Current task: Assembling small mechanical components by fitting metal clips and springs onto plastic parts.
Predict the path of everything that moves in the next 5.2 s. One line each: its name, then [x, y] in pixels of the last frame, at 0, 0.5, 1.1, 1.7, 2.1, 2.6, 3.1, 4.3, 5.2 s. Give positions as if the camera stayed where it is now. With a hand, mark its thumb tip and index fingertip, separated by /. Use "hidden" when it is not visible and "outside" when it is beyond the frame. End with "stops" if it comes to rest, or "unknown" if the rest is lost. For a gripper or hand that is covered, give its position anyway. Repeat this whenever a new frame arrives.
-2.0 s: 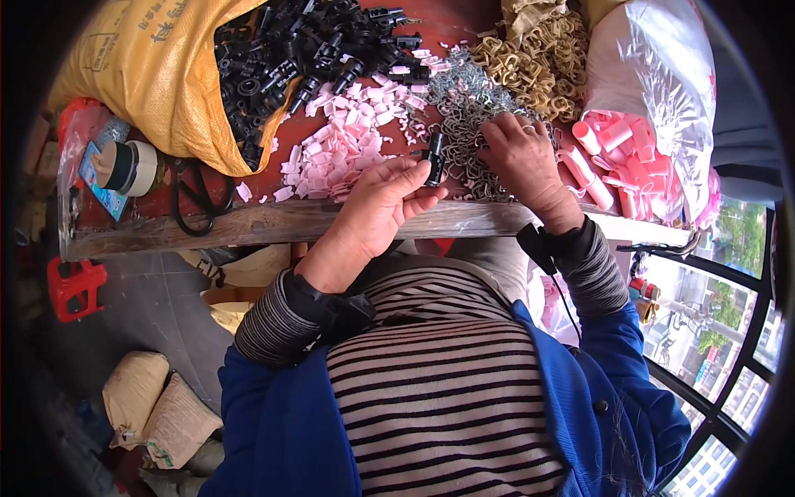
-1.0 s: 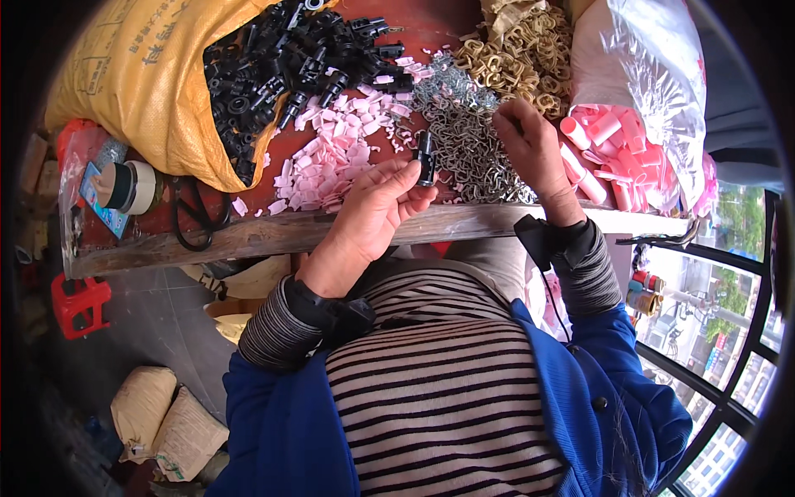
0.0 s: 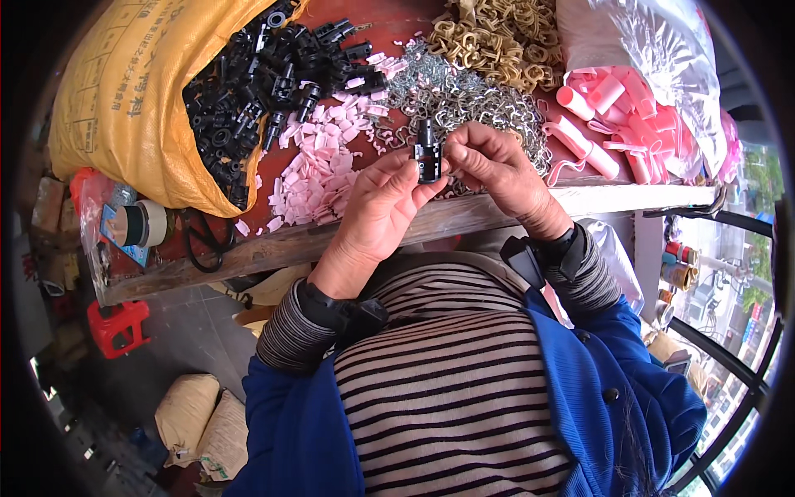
black plastic lock body: [427, 152] [410, 166] [433, 166] [439, 185] [423, 172] [428, 188] [396, 226] [339, 178] [402, 164]
silver metal clip: [447, 154] [441, 186] [454, 189] hidden hidden hidden hidden hidden hidden
tan ring piece: hidden [511, 139] [511, 139] [511, 139] [492, 154] [460, 177] [402, 216] [344, 194] hidden
left hand: [411, 165]/[423, 153] [394, 185]/[404, 169] [413, 175]/[426, 168] [423, 194]/[439, 186] [414, 181]/[428, 178] [404, 176]/[427, 185] [374, 204]/[405, 219] [337, 196]/[344, 186] [396, 180]/[404, 164]
right hand: [453, 149]/[450, 159] [451, 173]/[453, 183] [456, 175]/[462, 174] [450, 207]/[462, 191] [508, 131]/[519, 117] [466, 196]/[457, 160] [414, 244]/[394, 201] [380, 166]/[375, 160] [413, 173]/[409, 163]

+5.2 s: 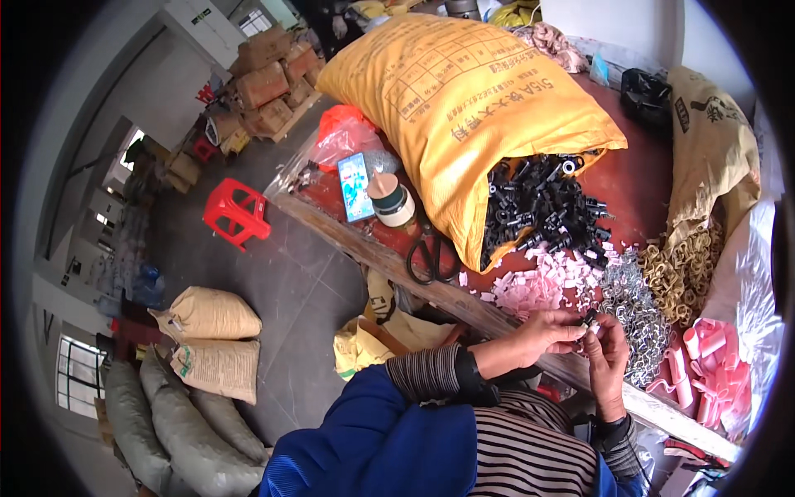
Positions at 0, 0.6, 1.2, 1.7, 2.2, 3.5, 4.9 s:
black plastic lock body: [589, 322] [594, 337] [584, 328] [585, 328] [591, 336] [580, 358] hidden
small pink button: [594, 329] [583, 340] [579, 333] [577, 329] [582, 332] hidden hidden
pink plastic sleeve with strap: [676, 365] [676, 365] [673, 353] [688, 355] [617, 355] [594, 371] hidden
left hand: [580, 328]/[586, 323] [581, 333]/[586, 339] [581, 329]/[585, 326] [574, 324]/[582, 322] [581, 326]/[587, 326] [585, 363]/[590, 355] [552, 245]/[556, 228]
right hand: [592, 330]/[593, 324] [610, 352]/[623, 335] [668, 367]/[684, 352] [699, 357]/[697, 339] [606, 366]/[622, 335] [577, 383]/[595, 342] [607, 310]/[609, 306]

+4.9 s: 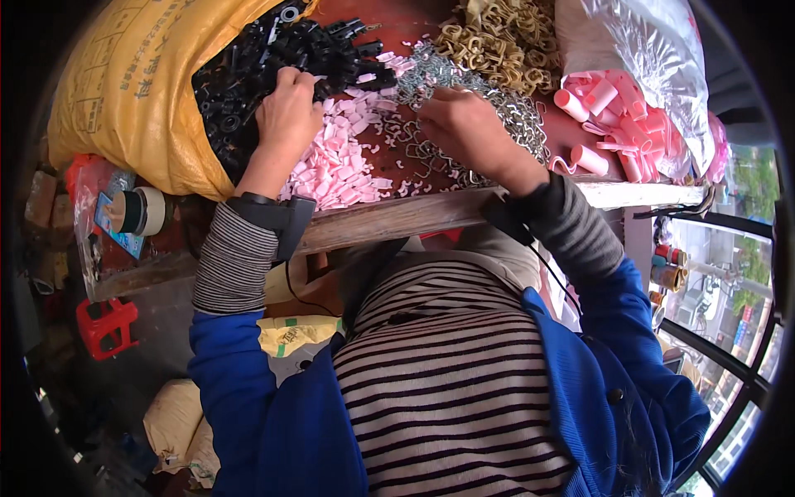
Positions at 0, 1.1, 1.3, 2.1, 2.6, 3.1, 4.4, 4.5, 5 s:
black plastic lock body: hidden [363, 162] [370, 169] [408, 164] [421, 172] [447, 189] [440, 155] [440, 154] [429, 154]
left hand: [316, 103]/[308, 83] [370, 167]/[373, 144] [381, 164]/[381, 152] [395, 147]/[416, 148] [398, 169]/[416, 165] [431, 190]/[445, 192] [427, 159]/[434, 159] [425, 157]/[433, 157] [412, 162]/[422, 157]
right hand: [432, 125]/[432, 119] [400, 173]/[397, 173] [411, 169]/[407, 179] [433, 173]/[430, 168] [428, 180]/[432, 136] [438, 197]/[423, 161] [500, 122]/[494, 117] [495, 125]/[490, 121] [497, 125]/[500, 125]

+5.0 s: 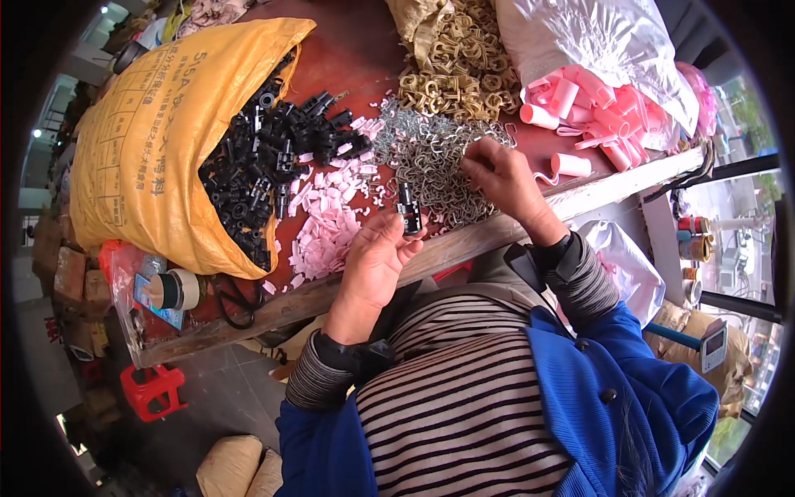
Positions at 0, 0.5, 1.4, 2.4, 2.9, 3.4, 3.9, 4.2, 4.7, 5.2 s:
black plastic lock body: [409, 209] [413, 213] [433, 214] [420, 220] [425, 216] [409, 218] [394, 220] [394, 214] [390, 222] [386, 229]
silver metal clip: [465, 157] [452, 180] hidden [422, 230] hidden hidden hidden hidden hidden hidden
left hand: [394, 219]/[403, 213] [397, 223]/[406, 216] [420, 225]/[434, 213] [401, 230]/[417, 224] [410, 229]/[424, 220] [385, 239]/[402, 225] [383, 231]/[395, 219] [385, 224]/[395, 213] [380, 231]/[390, 220] [375, 240]/[386, 227]
right hand: [469, 162]/[473, 161] [463, 175]/[462, 180] [449, 231]/[452, 223] [431, 226]/[440, 222] [436, 230]/[443, 221] [448, 288]/[383, 281] outside/[520, 481] [561, 387]/[500, 375] [522, 325]/[484, 307] [432, 326]/[415, 297]

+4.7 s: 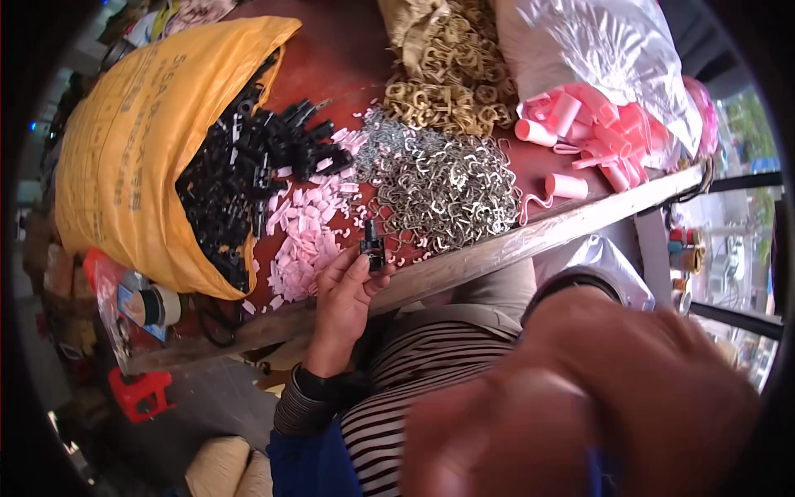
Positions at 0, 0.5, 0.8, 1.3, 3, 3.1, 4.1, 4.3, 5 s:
black plastic lock body: [373, 246] [368, 254] [365, 249] [368, 246] [390, 314] [388, 316] [332, 265] [341, 248] [383, 237]
tan ring piece: hidden hidden hidden hidden [399, 305] [398, 306] [334, 271] [345, 255] [386, 241]
small pink button: hidden hidden hidden hidden hidden hidden [351, 190] [365, 207] [393, 230]
left hand: [361, 256]/[373, 242] [356, 265]/[367, 252] [353, 262]/[366, 248] [355, 259]/[367, 246] [383, 293]/[399, 297] [384, 296]/[399, 300] [321, 275]/[335, 266] [329, 260]/[344, 250] [369, 245]/[378, 231]
right hand: [498, 427]/[461, 396] [404, 411]/[389, 375] [476, 274]/[463, 249] [480, 122]/[474, 111] [412, 318]/[364, 295] [410, 322]/[361, 299] [365, 195]/[363, 186] [370, 211]/[369, 207] [401, 242]/[389, 223]

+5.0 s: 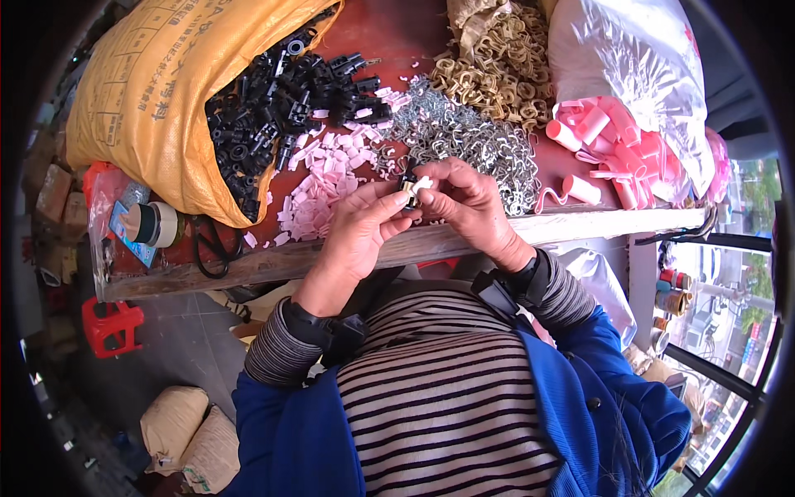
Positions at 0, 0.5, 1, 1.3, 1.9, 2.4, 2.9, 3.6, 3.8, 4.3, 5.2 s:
black plastic lock body: [410, 189] [409, 205] [446, 204] [435, 200] [416, 204] [444, 235] [441, 236] hidden hidden hidden hidden
tan ring piece: [411, 195] [406, 219] [441, 211] [430, 206] [408, 210] [439, 237] hidden hidden hidden hidden hidden
small pink button: [422, 184] [407, 214] [440, 207] [430, 203] [407, 206] [438, 234] hidden hidden hidden hidden hidden
pink plastic sleeve with strap: [581, 190] [581, 190] [584, 187] [610, 170] [556, 185] [477, 236] [472, 241] [475, 273] hidden hidden hidden
left hand: [395, 194]/[404, 185] [398, 214]/[410, 210] [436, 204]/[442, 206] [423, 200]/[430, 198] [397, 207]/[411, 197] [431, 230]/[441, 223] [455, 235]/[459, 228] [457, 273]/[465, 225] [429, 234]/[424, 193] [293, 140]/[281, 122] [285, 181]/[295, 165]
right hand: [427, 196]/[419, 177] [419, 231]/[407, 198] [582, 198]/[592, 172] [605, 185]/[600, 158] [598, 156]/[538, 155] [473, 252]/[471, 216] [468, 259]/[462, 222] [466, 311]/[454, 250] [541, 276]/[554, 244] [578, 247]/[580, 240] [392, 165]/[372, 145]

